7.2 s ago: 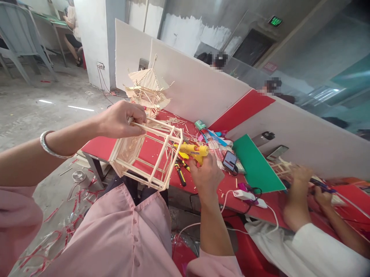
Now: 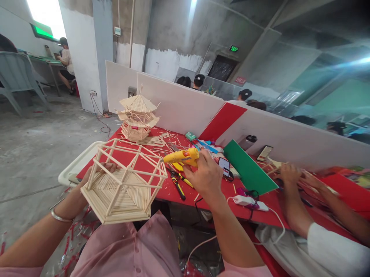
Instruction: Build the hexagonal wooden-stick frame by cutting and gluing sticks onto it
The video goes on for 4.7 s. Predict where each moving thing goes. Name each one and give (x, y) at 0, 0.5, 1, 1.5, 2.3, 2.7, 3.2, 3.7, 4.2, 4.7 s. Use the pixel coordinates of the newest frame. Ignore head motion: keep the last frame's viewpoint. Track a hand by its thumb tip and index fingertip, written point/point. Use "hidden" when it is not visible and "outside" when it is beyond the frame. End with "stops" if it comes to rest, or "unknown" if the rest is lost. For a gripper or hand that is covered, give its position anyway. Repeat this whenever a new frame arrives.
hexagonal wooden-stick frame: hidden (123, 174) (119, 175) (113, 177) (110, 180) (116, 176) (119, 176) (120, 176) (118, 176) (125, 172)
yellow hot glue gun: (186, 157) (196, 158) (200, 156) (198, 154) (198, 154) (204, 154) (202, 161) (203, 163) (202, 162) (201, 151)
right hand: (188, 162)/(191, 157) (195, 165)/(200, 164) (199, 165)/(203, 163) (199, 163)/(202, 160) (201, 162)/(201, 159) (202, 161)/(205, 158) (204, 166)/(207, 164) (209, 167)/(209, 166) (207, 166)/(209, 165) (189, 163)/(202, 163)

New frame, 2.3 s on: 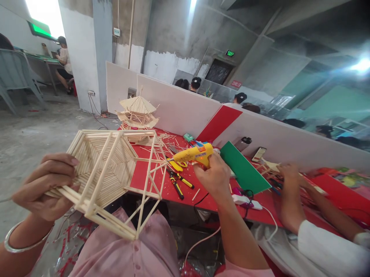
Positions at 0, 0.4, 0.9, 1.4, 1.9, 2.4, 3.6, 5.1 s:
hexagonal wooden-stick frame: (113, 178) (118, 175) (121, 174) (122, 175) (120, 175) (126, 171) (126, 167) (125, 168)
yellow hot glue gun: (197, 154) (202, 154) (201, 161) (201, 163) (201, 162) (200, 151) (193, 162) (190, 164)
left hand: (83, 185)/(75, 186) (88, 172)/(83, 181) (98, 167)/(95, 169) (99, 167)/(98, 165) (100, 166)/(97, 167) (107, 163)/(101, 166) (106, 162)/(102, 164) (105, 163)/(97, 171)
right hand: (199, 162)/(200, 159) (201, 161)/(204, 158) (203, 165)/(205, 164) (207, 167)/(208, 166) (206, 166)/(207, 164) (188, 163)/(201, 163) (199, 168)/(200, 162) (201, 170)/(199, 165)

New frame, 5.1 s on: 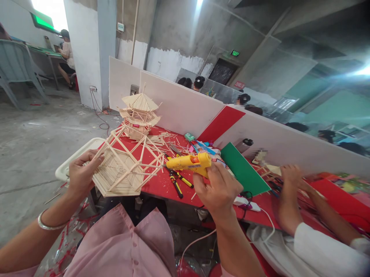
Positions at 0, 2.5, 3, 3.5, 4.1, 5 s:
hexagonal wooden-stick frame: (125, 164) (126, 162) (124, 159) (123, 157) (124, 152) (126, 151)
yellow hot glue gun: (192, 162) (187, 157) (188, 159) (189, 158) (194, 158) (184, 167)
left hand: (106, 158)/(98, 166) (101, 186)/(77, 182) unknown
right hand: (203, 169)/(201, 163) (190, 167)/(197, 169) (193, 167)/(202, 171) (193, 167)/(197, 166) (192, 167)/(200, 169) (190, 173)/(191, 168)

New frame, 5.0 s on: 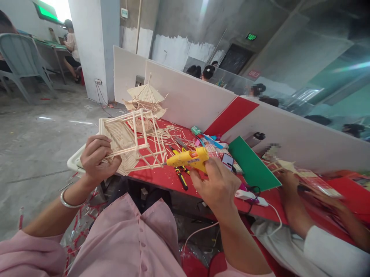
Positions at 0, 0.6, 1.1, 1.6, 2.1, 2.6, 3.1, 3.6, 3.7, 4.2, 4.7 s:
hexagonal wooden-stick frame: (132, 142) (131, 142) (135, 146) (139, 153) (149, 156) (153, 157) (154, 156) (151, 156) (151, 156) (152, 156) (150, 153)
yellow hot glue gun: (191, 158) (195, 159) (201, 159) (196, 155) (186, 153) (174, 140) (162, 134) (159, 132) (158, 133) (162, 133) (166, 133)
left hand: (117, 153)/(113, 158) (116, 152)/(112, 158) (117, 149)/(113, 158) (120, 150)/(116, 159) (130, 156)/(128, 158) (134, 157)/(134, 163) (132, 157)/(133, 162) (130, 158)/(131, 163) (130, 157)/(131, 162) (130, 157)/(132, 162) (126, 155)/(128, 157)
right hand: (197, 164)/(198, 160) (200, 166)/(201, 164) (204, 168)/(204, 166) (198, 164)/(200, 164) (185, 160)/(188, 164) (165, 147)/(182, 145) (161, 143)/(171, 140) (162, 142)/(168, 138) (163, 144)/(167, 139) (167, 144)/(169, 140) (170, 142)/(174, 139)

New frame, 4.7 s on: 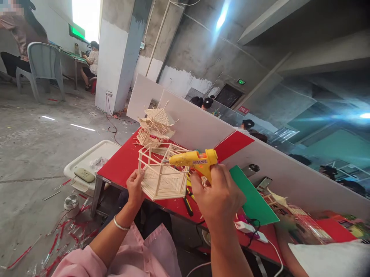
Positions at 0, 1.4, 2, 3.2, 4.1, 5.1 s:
hexagonal wooden-stick frame: (164, 172) (161, 165) (161, 167) (161, 162) stops
yellow hot glue gun: (197, 160) (216, 185) (214, 197) hidden (213, 192) (213, 192)
long wooden stick: hidden hidden hidden hidden (194, 147) (169, 179)
left hand: (145, 172)/(144, 174) (157, 179)/(155, 179) (156, 188)/(152, 188) (148, 171)/(149, 172) (148, 161)/(152, 158) (174, 176)/(170, 183)
right hand: (201, 169)/(205, 167) (211, 192)/(207, 190) (212, 202)/(213, 204) (179, 157)/(178, 157) (208, 153)/(205, 154) (173, 187)/(178, 171)

